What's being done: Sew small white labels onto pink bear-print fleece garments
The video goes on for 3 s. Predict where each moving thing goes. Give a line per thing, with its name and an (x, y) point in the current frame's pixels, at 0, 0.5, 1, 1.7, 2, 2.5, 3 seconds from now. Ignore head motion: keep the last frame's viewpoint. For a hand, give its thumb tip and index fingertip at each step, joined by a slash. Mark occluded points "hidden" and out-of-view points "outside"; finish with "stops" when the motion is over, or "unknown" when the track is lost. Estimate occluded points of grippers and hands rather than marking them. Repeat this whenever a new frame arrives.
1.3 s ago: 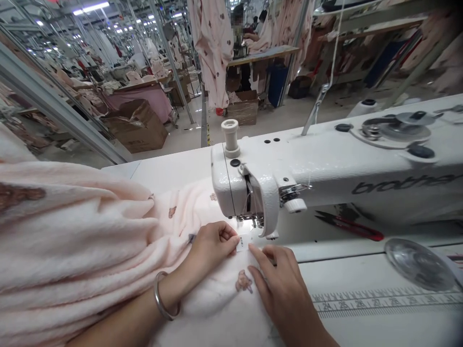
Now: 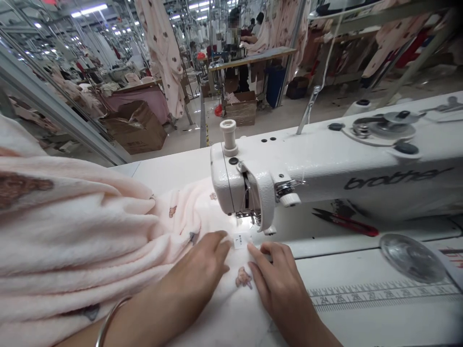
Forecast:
small white label: (241, 240) (244, 239) (244, 241) (244, 241) (240, 239) (237, 229) (234, 227)
left hand: (222, 258)/(234, 244) (229, 280)/(245, 249) (230, 278)/(246, 251) (229, 278)/(247, 250) (226, 273)/(242, 244) (226, 265)/(240, 237) (225, 261)/(238, 237)

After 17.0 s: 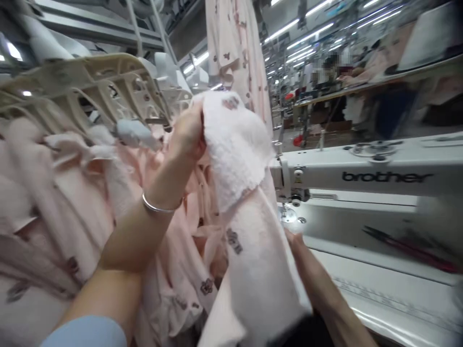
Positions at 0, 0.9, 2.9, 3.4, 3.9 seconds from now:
pink bear-print fleece garment: (246, 212) (220, 200) (220, 216) (219, 218) (221, 212)
left hand: (201, 101)/(213, 106) (259, 215)/(260, 206) unknown
right hand: (285, 230)/(262, 227) (295, 239)/(304, 224) (287, 250)/(287, 231) (309, 221)/(305, 217) (274, 254)/(271, 239)

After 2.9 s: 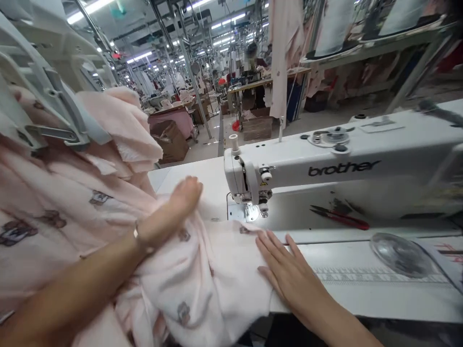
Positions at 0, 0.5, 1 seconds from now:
right hand: (262, 265)/(256, 241) (273, 219)/(266, 213) (251, 279)/(242, 259)

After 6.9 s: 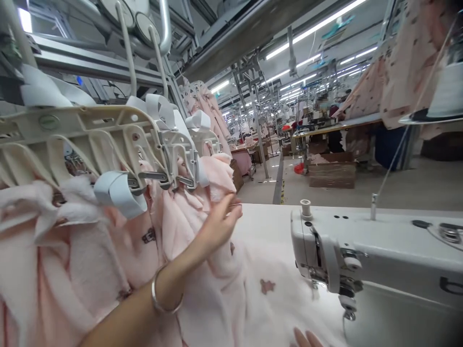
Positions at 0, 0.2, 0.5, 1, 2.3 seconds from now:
pink bear-print fleece garment: hidden (207, 278) (215, 279) (192, 279) (204, 293)
left hand: (240, 208)/(242, 198) (191, 195)/(199, 189) (221, 228)/(221, 220) (182, 273)/(183, 286) (143, 261)/(147, 267)

